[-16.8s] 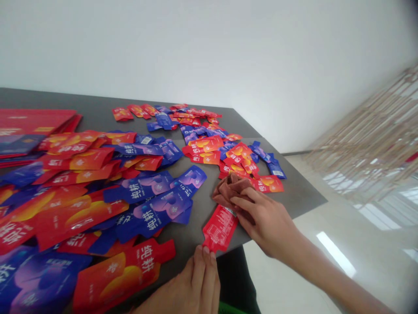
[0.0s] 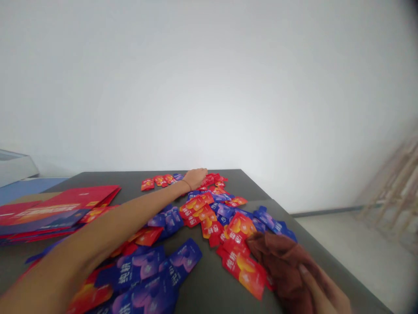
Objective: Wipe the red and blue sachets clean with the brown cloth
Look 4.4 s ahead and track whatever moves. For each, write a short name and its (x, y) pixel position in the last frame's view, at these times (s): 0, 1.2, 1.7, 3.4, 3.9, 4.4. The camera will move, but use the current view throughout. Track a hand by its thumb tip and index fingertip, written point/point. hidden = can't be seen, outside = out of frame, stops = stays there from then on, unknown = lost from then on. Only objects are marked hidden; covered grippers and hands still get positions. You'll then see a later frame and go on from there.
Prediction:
brown cloth: hidden (295, 276) (297, 276) (296, 275) (294, 281) (262, 308)
red sachet: hidden (212, 313) (213, 313) outside outside outside
left hand: (210, 185)/(208, 178) outside outside outside unknown

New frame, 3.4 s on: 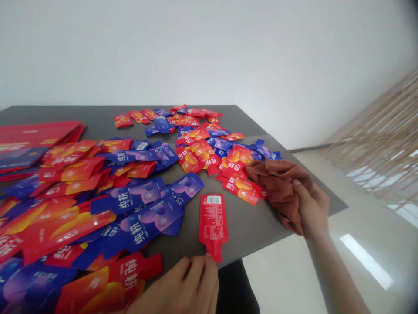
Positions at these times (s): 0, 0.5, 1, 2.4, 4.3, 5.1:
brown cloth: (281, 188) (284, 190) (264, 209) (222, 225) (255, 200) (255, 198)
red sachet: (213, 222) (213, 228) (213, 233) hidden hidden hidden
right hand: (293, 181)/(289, 178) (290, 191)/(295, 175) (262, 209)/(256, 197) (215, 270)/(210, 261) (250, 185)/(244, 181) (250, 186)/(244, 182)

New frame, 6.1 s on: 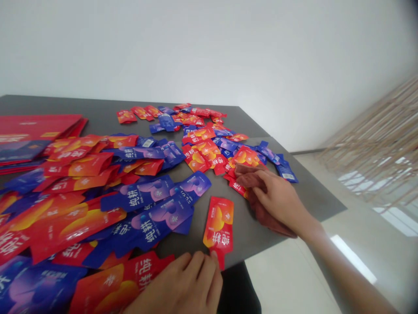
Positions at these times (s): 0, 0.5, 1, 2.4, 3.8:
brown cloth: (261, 199) (269, 203) (252, 212) (236, 211) (263, 178)
red sachet: (219, 226) (220, 224) hidden (214, 238) hidden
left hand: (208, 281)/(215, 269) (210, 297)/(220, 275) unknown
right hand: (256, 187)/(250, 182) (269, 193)/(260, 183) (247, 202)/(242, 203) (226, 241)/(221, 238) (262, 171)/(259, 167)

